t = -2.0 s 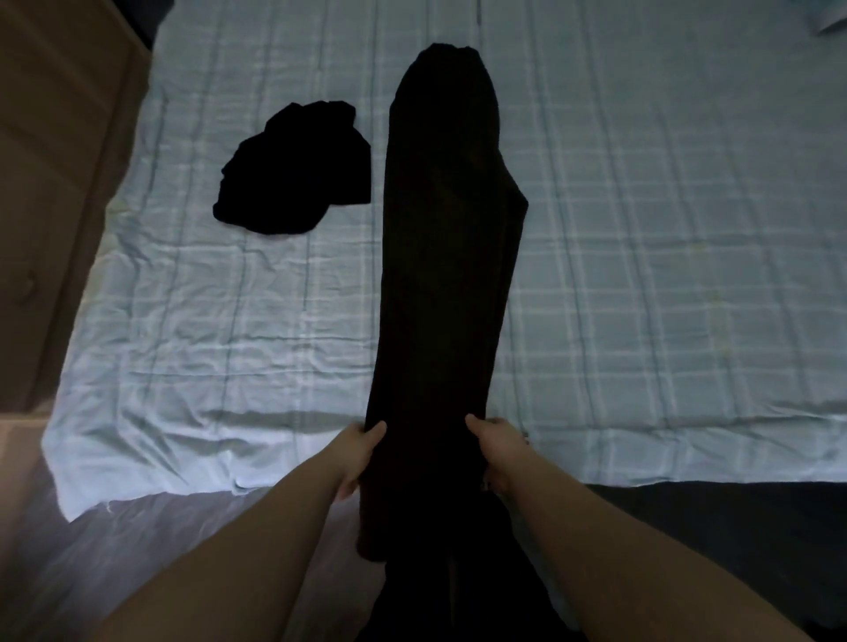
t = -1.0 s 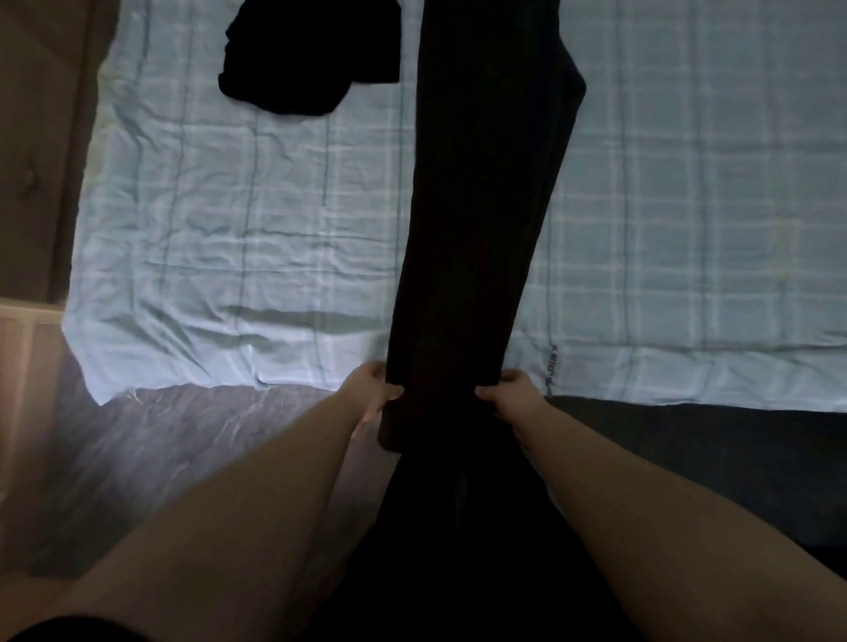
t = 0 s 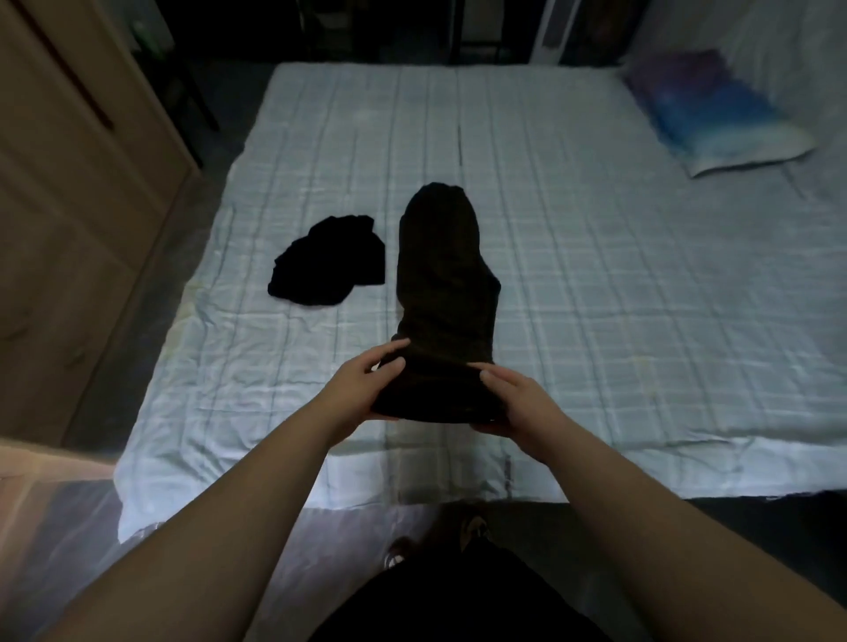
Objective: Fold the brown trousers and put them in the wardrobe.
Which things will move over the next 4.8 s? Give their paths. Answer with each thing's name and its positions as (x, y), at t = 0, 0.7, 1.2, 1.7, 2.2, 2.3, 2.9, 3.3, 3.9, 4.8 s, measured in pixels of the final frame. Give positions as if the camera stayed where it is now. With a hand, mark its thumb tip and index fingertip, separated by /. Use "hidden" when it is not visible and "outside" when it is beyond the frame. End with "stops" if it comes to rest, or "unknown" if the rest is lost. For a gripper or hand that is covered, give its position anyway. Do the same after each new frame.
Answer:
brown trousers: (446, 318) (468, 236) (467, 197) (446, 234) (443, 255) (443, 258) stops
left hand: (403, 357)/(410, 339) (439, 221)/(435, 208) (442, 134)/(440, 139) (424, 169)/(418, 173) (422, 198)/(418, 195) (423, 200)/(417, 198) (430, 216)/(424, 200) (431, 219)/(423, 202) (443, 280)/(437, 263) (423, 323)/(436, 290)
right hand: (483, 373)/(465, 365) (503, 226)/(504, 224) (496, 150)/(491, 155) (467, 181)/(467, 185) (458, 204)/(462, 212) (458, 206)/(463, 211) (445, 212)/(450, 199) (446, 213)/(452, 201) (455, 283)/(459, 269) (466, 328)/(461, 292)

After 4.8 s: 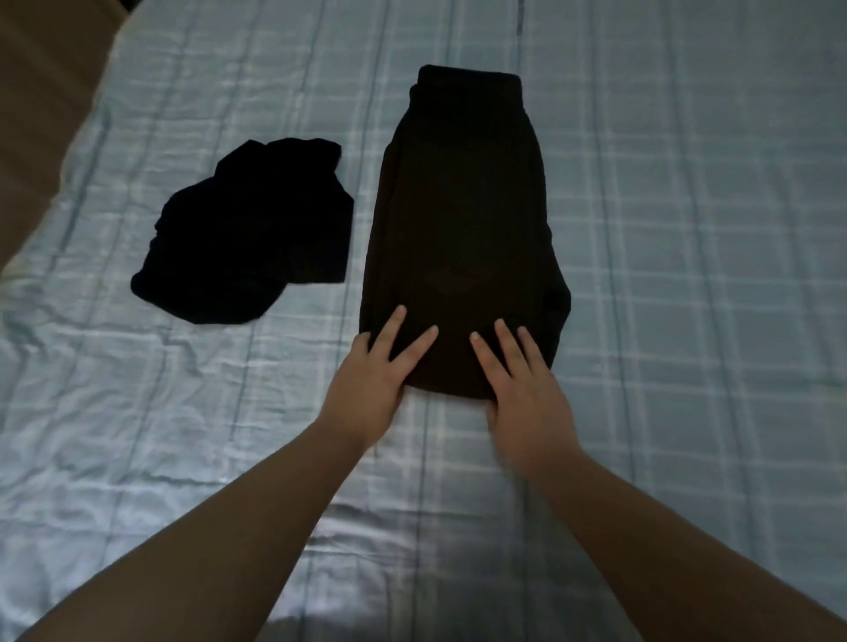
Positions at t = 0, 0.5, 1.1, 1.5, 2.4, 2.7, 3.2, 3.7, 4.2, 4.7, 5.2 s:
brown trousers: (463, 241) (451, 362) (444, 360) (458, 332) (454, 290) (454, 290) (454, 290) (454, 290) (448, 281) (437, 310) outside
left hand: (402, 380)/(430, 323) (369, 557)/(398, 491) (348, 511)/(329, 392) (400, 256)/(392, 233) (439, 243)/(434, 194) (436, 241)/(431, 191) (432, 259)/(434, 211) (430, 248)/(431, 201) (402, 244)/(358, 209) (381, 265)/(358, 244) unknown
right hand: (486, 397)/(481, 330) (492, 583)/(470, 508) (546, 542)/(556, 444) (537, 271)/(534, 245) (468, 225)/(481, 184) (453, 239)/(470, 194) (458, 255)/(470, 214) (460, 241)/(471, 201) (472, 259)/(535, 214) (476, 286)/(514, 239) unknown

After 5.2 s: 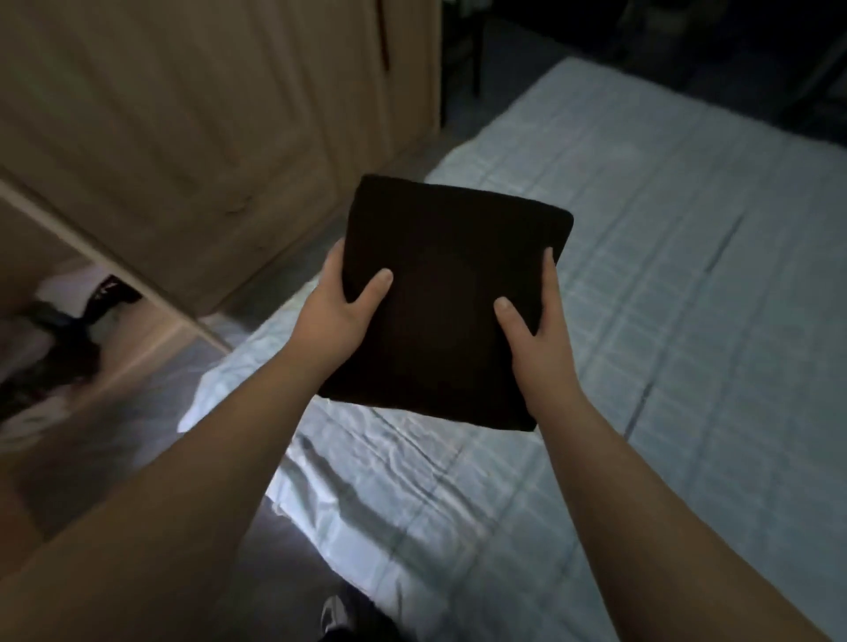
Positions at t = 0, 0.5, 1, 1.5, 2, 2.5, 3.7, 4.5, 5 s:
brown trousers: (443, 302) outside outside outside outside outside outside outside hidden
left hand: (386, 269)/(357, 231) outside outside outside outside outside outside outside outside
right hand: (496, 295)/(549, 244) outside outside outside outside outside outside outside outside

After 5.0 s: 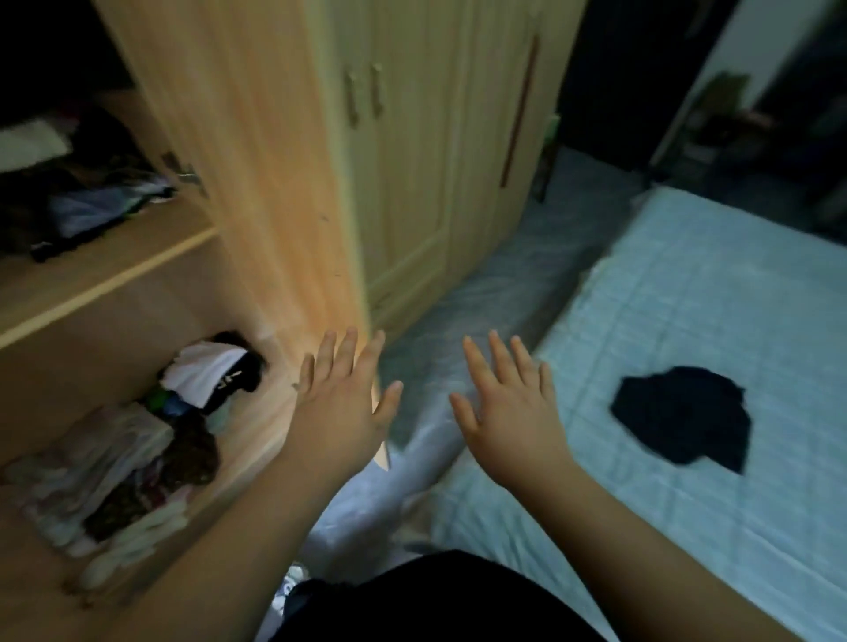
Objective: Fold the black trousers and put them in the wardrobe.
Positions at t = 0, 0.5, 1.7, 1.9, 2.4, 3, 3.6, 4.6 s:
black trousers: (686, 416) (686, 416) (698, 406) (697, 417) (723, 424) outside outside outside
left hand: (397, 381)/(378, 330) (647, 392)/(633, 345) (658, 423)/(670, 410) (652, 431)/(673, 417) (704, 415)/(707, 402) outside outside outside
right hand: (455, 393)/(468, 342) (707, 438)/(741, 403) (683, 429)/(691, 414) (685, 446)/(680, 430) (738, 454)/(751, 433) outside outside outside

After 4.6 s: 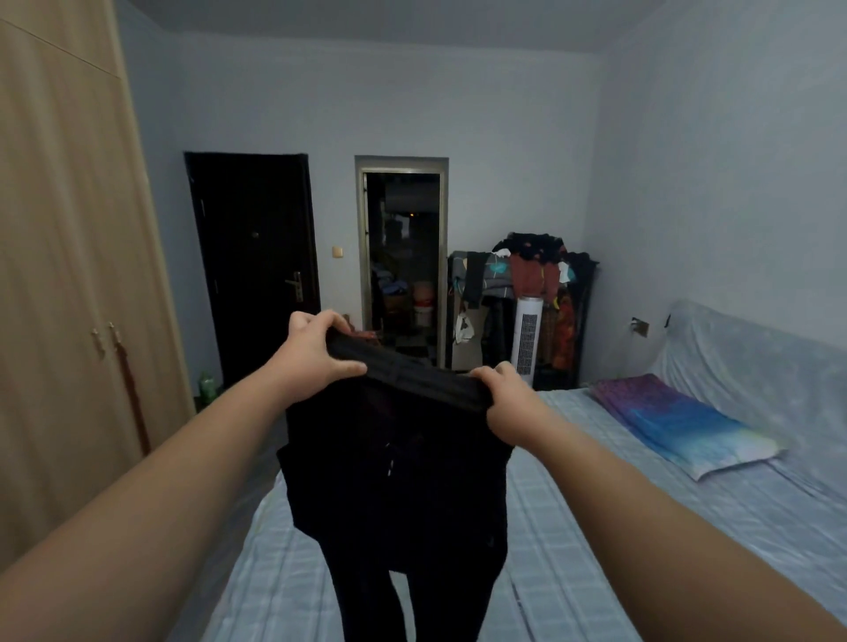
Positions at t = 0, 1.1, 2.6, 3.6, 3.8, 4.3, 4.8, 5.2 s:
black trousers: (400, 483) (432, 483) (411, 413) (399, 406) (409, 398) (404, 383) (400, 318) (405, 276)
left hand: (367, 364)/(350, 333) (445, 443)/(440, 377) (331, 315)/(329, 327) (380, 296)/(379, 272) (375, 280)/(379, 253) (356, 253)/(352, 240) (364, 229)/(362, 223) (376, 214)/(372, 208)
right hand: (491, 406)/(466, 375) (470, 351)/(442, 338) (507, 320)/(506, 329) (466, 316)/(454, 308) (440, 311)/(450, 292) (439, 289)/(434, 269) (427, 246)/(432, 235) (441, 228)/(445, 223)

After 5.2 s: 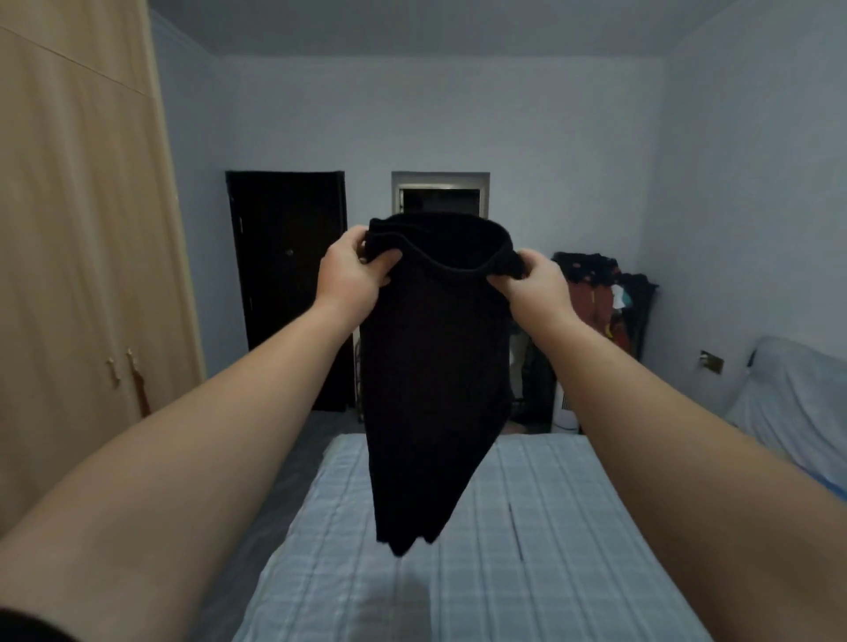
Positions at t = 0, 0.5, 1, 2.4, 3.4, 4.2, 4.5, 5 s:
black trousers: (434, 371) outside outside outside outside outside outside outside
left hand: (399, 252)/(394, 244) outside outside outside outside outside outside outside
right hand: (489, 271)/(495, 263) outside outside outside outside outside outside outside

